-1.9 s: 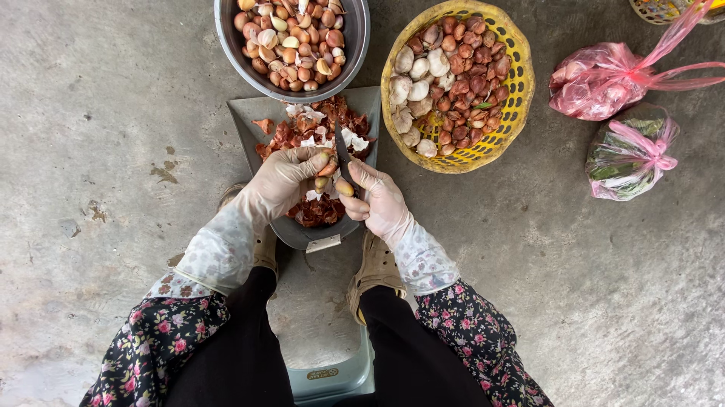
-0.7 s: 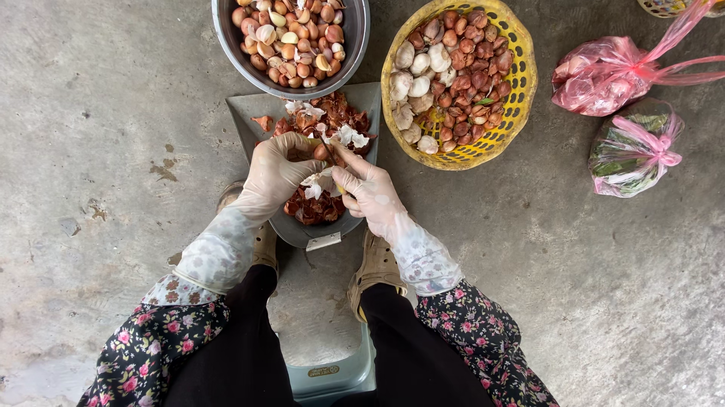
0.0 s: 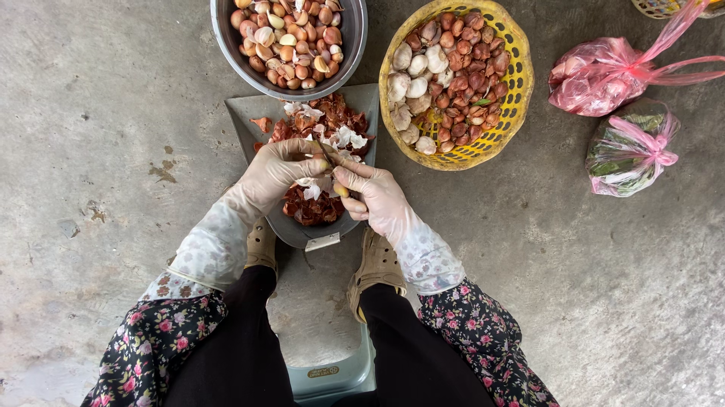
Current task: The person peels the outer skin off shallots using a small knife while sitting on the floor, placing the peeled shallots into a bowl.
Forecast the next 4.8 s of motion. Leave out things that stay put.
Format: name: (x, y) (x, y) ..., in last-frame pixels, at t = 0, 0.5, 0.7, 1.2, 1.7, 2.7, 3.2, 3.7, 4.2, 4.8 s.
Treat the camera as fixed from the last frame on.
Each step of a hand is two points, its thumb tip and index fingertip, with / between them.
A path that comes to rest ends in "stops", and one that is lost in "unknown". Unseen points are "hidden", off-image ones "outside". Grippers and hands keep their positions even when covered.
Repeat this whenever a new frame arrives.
small knife with yellow handle: (332, 166) (346, 164) (334, 165) (338, 159) (336, 158) (338, 160) (353, 157) (354, 152) (358, 147) (345, 142)
small reddish shallot: (323, 162) (323, 152) (319, 157) (323, 157) (321, 155) (323, 160) (334, 159) (335, 160) (335, 152) (325, 149)
left hand: (322, 170)/(324, 156) (317, 163)/(317, 143) (321, 166)/(318, 148) (320, 159)/(324, 149) (316, 149)/(319, 144) (316, 150)/(317, 149) (328, 155)/(331, 150) (330, 156)/(331, 152) (322, 147)/(325, 151) (322, 148)/(319, 151)
right hand: (342, 171)/(331, 164) (353, 164)/(340, 151) (342, 169)/(332, 155) (347, 164)/(336, 160) (345, 165)/(337, 152) (350, 161)/(336, 159) (332, 163)/(334, 156) (339, 160)/(335, 160) (342, 152)/(336, 154) (328, 159)/(325, 153)

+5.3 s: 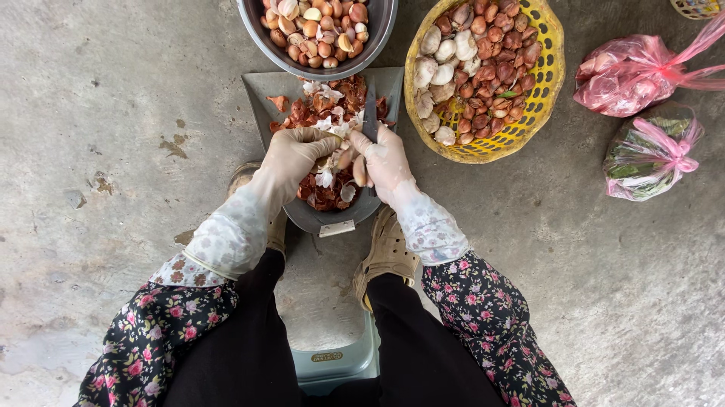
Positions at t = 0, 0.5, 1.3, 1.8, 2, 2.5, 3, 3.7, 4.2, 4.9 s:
small knife with yellow handle: (370, 127) (337, 158) (331, 150) (325, 159) (341, 146) (364, 49) (348, 145) (367, 143) (338, 156) (348, 149)
small reddish shallot: (343, 144) hidden hidden hidden (320, 164) hidden hidden hidden hidden hidden
left hand: (340, 138)/(340, 137) (321, 125)/(318, 126) (311, 169)/(307, 163) (311, 166)/(307, 161) (313, 160)/(306, 159) (321, 162)/(328, 147) (322, 137)/(328, 144) (310, 138)/(314, 135) (307, 134)/(315, 136) (315, 134)/(325, 135)
right hand: (353, 134)/(349, 132) (333, 175)/(339, 170) (329, 169)/(332, 151) (324, 179)/(326, 164) (330, 166)/(329, 162) (342, 82)/(338, 49) (335, 154)/(333, 139) (354, 154)/(347, 150) (332, 169)/(337, 133) (354, 158)/(352, 136)

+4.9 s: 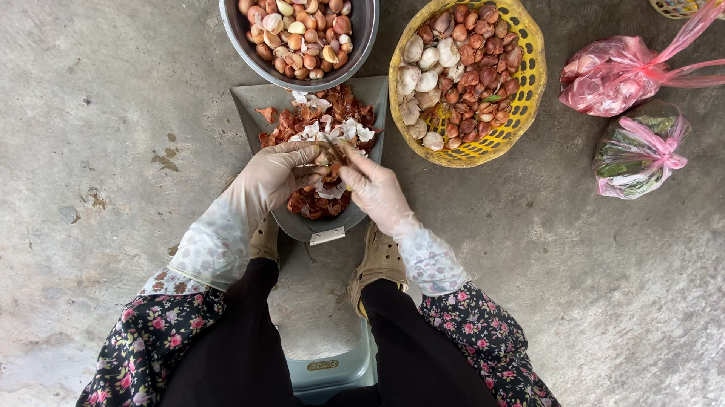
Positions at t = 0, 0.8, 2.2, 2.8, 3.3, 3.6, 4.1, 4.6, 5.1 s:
small knife with yellow handle: (342, 161) (346, 162) (346, 164) (361, 154) (358, 153) (344, 167) (349, 170) (354, 157) (348, 160)
small pinkish shallot: (323, 158) (333, 153) (329, 153) (331, 155) (334, 152) (332, 152) (338, 159) (336, 159) (334, 148)
left hand: (309, 146)/(319, 148) (316, 144)/(326, 140) (328, 158)/(335, 146) (328, 160)/(337, 147) (331, 161)/(334, 145) (330, 160)/(331, 152) (328, 158)/(336, 151) (338, 165)/(337, 157) (337, 155)/(337, 144)
right hand: (348, 169)/(346, 147) (352, 165)/(345, 150) (354, 174)/(354, 150) (365, 166)/(359, 142) (362, 163)/(365, 135) (349, 181)/(346, 152) (351, 174)/(343, 153) (362, 162)/(348, 145) (356, 164)/(345, 144)

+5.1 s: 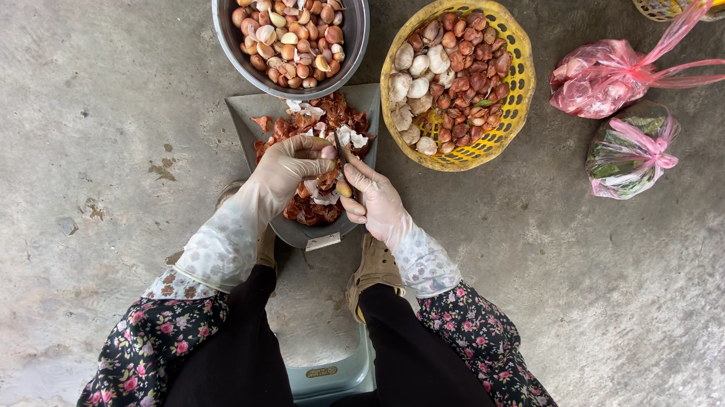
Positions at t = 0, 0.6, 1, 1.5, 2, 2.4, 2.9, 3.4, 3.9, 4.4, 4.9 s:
small knife with yellow handle: (342, 164) (350, 156) (343, 161) (345, 161) (342, 159) (358, 157) (337, 181) (351, 179) (404, 98) (371, 155) (340, 166)
white garlic bulb: (400, 87) (400, 87) (400, 87) (400, 87) (400, 87) (400, 87) (400, 87) (400, 87) (374, 115) (346, 145) (326, 153)
left hand: (332, 160)/(331, 149) (326, 152)/(333, 146) (322, 153)/(327, 143) (323, 155)/(328, 145) (318, 150)/(327, 139) (315, 147)/(325, 133) (289, 108)/(297, 92) (290, 131)/(301, 133) (317, 144)/(323, 171) (327, 150)/(340, 130) (320, 157)/(323, 138)
right hand: (350, 167)/(339, 148) (358, 163)/(346, 146) (355, 165)/(340, 149) (354, 166)/(345, 147) (354, 168)/(342, 150) (366, 162)/(358, 145) (346, 186)/(345, 160) (342, 188)/(346, 191) (402, 106)/(410, 77) (353, 160)/(355, 140) (348, 180)/(348, 141)

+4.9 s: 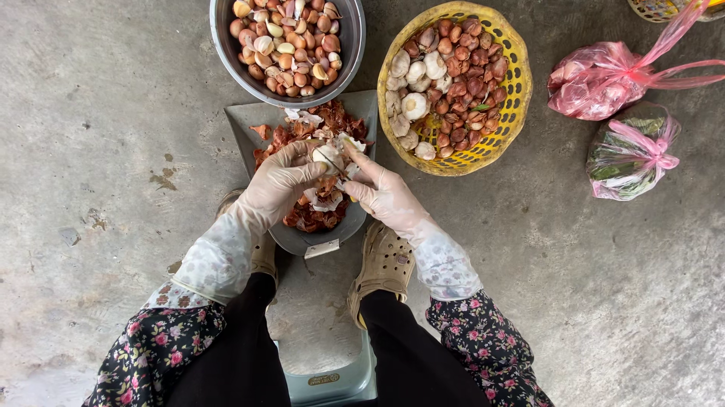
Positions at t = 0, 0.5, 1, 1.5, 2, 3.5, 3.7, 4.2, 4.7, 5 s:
small knife with yellow handle: (340, 172) (334, 172) (351, 166) (337, 165) (338, 166) (339, 171) (354, 170) (335, 172) (336, 169) (347, 174)
left hand: (320, 163)/(323, 144) (330, 180)/(324, 167) (324, 175)/(327, 143) (323, 161)/(324, 140) (333, 166)/(320, 150) (315, 160)/(319, 147) (310, 158)/(318, 141) (311, 154)/(324, 147) (324, 162)/(310, 142) (316, 159)/(307, 139)
right hand: (348, 185)/(347, 147) (338, 188)/(335, 166) (356, 172)/(348, 162) (344, 181)/(340, 156) (339, 176)/(338, 153) (342, 180)/(341, 160) (356, 175)/(352, 159) (346, 185)/(338, 157) (338, 181)/(337, 160) (347, 179)/(348, 162)

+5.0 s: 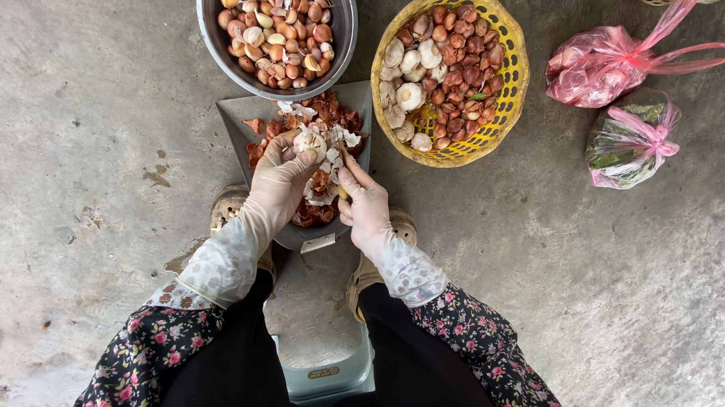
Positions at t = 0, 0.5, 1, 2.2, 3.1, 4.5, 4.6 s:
small knife with yellow handle: (343, 167) (333, 169) (328, 170) (372, 153) (382, 76) (367, 136) (370, 137)
white garlic bulb: (309, 146) (317, 157) (315, 160) (335, 166) (308, 167) (336, 155) (338, 157)
left hand: (310, 152)/(301, 131) (303, 146)/(318, 140) (310, 148)/(321, 149) (318, 157)/(333, 149) (297, 152)/(306, 150) (320, 148)/(331, 146) (327, 153)/(335, 148)
right hand: (343, 172)/(344, 154) (341, 178)/(333, 147) (334, 182)/(333, 150) (352, 155)/(343, 153) (354, 83)/(349, 80) (355, 137)/(336, 141) (355, 139)/(338, 143)

